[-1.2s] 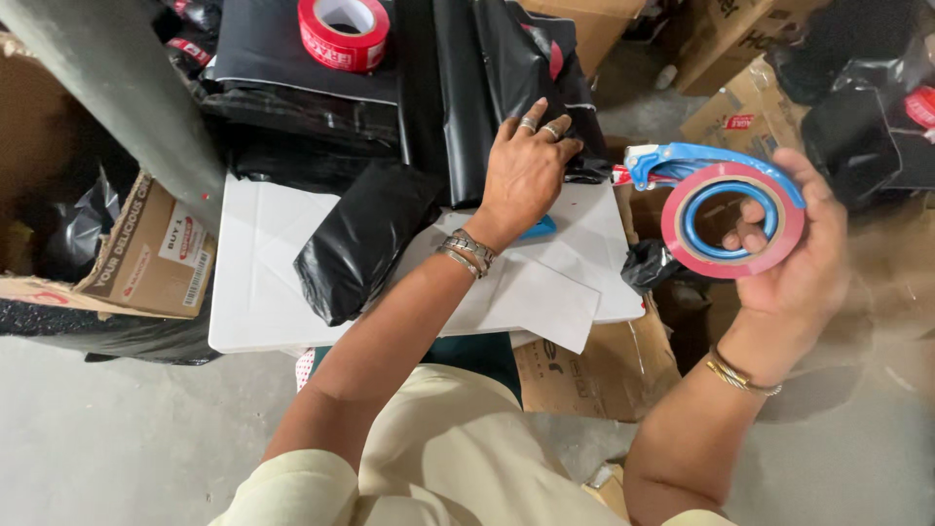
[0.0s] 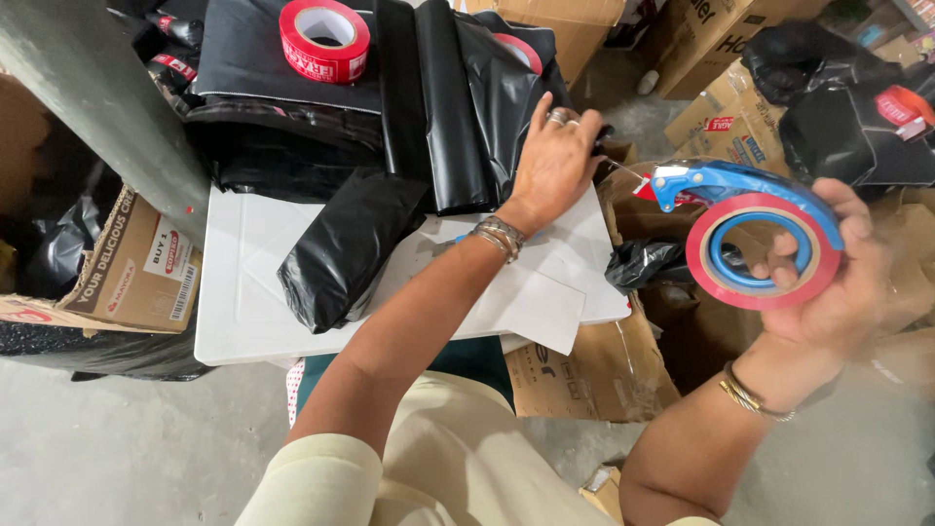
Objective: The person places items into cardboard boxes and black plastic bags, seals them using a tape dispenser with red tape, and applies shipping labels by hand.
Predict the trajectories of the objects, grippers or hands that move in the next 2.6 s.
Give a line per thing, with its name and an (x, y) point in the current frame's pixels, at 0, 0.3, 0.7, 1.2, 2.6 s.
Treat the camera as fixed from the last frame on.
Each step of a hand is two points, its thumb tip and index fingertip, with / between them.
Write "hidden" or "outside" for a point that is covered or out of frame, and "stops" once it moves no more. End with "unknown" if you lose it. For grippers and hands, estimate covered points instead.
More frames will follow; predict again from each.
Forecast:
blue tape dispenser with red tape: (755, 235) (758, 235) (742, 239) (755, 276) (794, 368)
left hand: (600, 157)/(596, 121) (590, 158)/(578, 125) (576, 151)/(581, 143) (611, 131)/(629, 119) (597, 141)/(599, 120)
right hand: (864, 230)/(821, 210) (865, 231)/(825, 206) (838, 235)/(810, 211) (836, 305)/(822, 271) (868, 407)/(871, 394)

